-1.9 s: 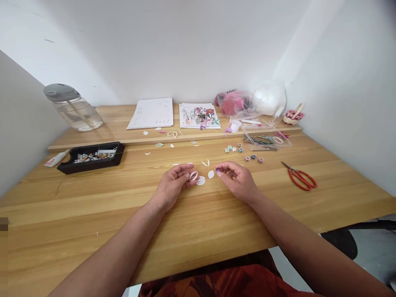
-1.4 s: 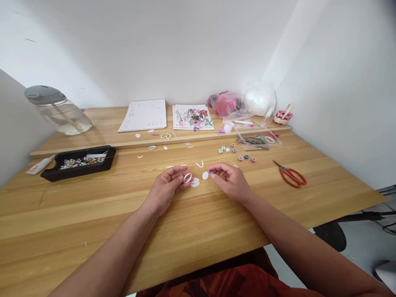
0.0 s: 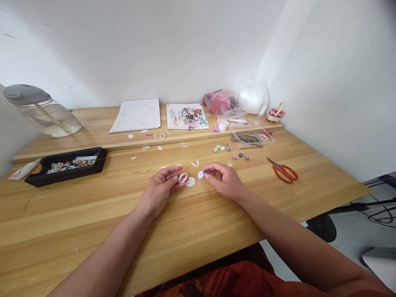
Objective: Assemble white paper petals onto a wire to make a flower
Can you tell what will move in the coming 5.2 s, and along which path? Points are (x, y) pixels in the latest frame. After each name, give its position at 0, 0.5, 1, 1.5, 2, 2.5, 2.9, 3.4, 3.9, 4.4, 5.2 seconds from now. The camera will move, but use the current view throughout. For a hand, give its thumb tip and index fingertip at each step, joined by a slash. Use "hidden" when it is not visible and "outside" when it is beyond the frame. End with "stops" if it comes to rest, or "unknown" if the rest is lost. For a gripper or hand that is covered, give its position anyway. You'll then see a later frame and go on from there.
purple thread bobbin: (206, 172) (213, 165) (216, 136) (218, 140) stops
mint green thread bobbin: (215, 149) (215, 149) (215, 149) (215, 149) (215, 149) (215, 149) (213, 149) (205, 159) (190, 178) (183, 181) (184, 181)
left hand: (181, 176)/(181, 168) (180, 176)/(181, 168) (179, 174)/(179, 168) (178, 174)/(180, 168) (178, 175)/(179, 167) (178, 174)/(180, 167) (179, 174)/(180, 168) (180, 174)/(180, 168) (185, 178)/(186, 174) (189, 182)/(189, 178) (185, 176)/(187, 179)
right hand: (206, 175)/(202, 172) (214, 167)/(210, 164) (220, 140)/(217, 140) (222, 142)/(218, 143) (229, 164)/(228, 163) (219, 150)/(215, 149) (216, 149)/(214, 148) (211, 159)/(207, 156) (201, 176)/(194, 174) (193, 181)/(186, 178) (193, 181)/(188, 175)

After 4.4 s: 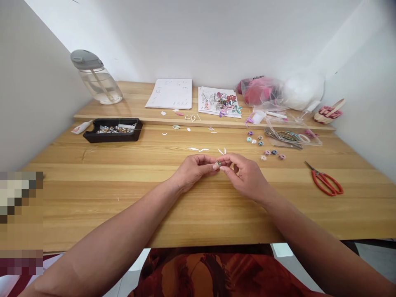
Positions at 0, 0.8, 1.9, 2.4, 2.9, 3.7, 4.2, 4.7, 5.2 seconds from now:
mint green thread bobbin: (220, 163) (220, 163) (223, 161) (225, 165) (225, 172) (234, 174) (234, 177) hidden hidden
right hand: (224, 166)/(217, 162) (224, 167)/(220, 160) (227, 164)/(225, 159) (227, 165)/(226, 165) (227, 172)/(225, 169) (227, 163)/(222, 166) (225, 166)/(228, 171) (222, 167)/(225, 172) (224, 168)/(225, 169)

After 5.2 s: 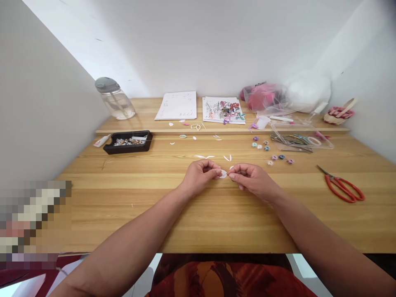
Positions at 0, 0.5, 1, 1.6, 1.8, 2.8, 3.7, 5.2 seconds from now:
left hand: (224, 171)/(220, 171) (225, 171)/(220, 172) (221, 165)/(216, 168) (221, 165)/(216, 168) (220, 165)/(215, 167) (222, 167)/(217, 170) (223, 168)/(221, 169) (224, 170)/(222, 160)
right hand: (229, 175)/(230, 176) (236, 171)/(235, 170) (240, 177)/(236, 173) (250, 173)/(246, 174) (254, 171)/(250, 172) (222, 170)/(220, 169) (224, 168)/(224, 171) (223, 168)/(224, 171)

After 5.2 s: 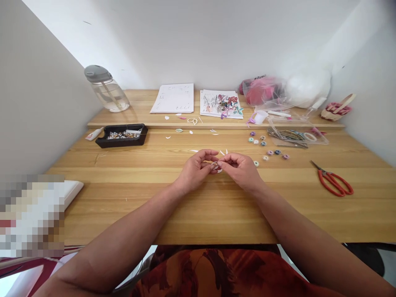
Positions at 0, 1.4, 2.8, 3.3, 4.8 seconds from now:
left hand: (219, 164)/(217, 154) (187, 153)/(186, 153) (217, 161)/(215, 158) (217, 162)/(217, 159) (220, 162)/(217, 160)

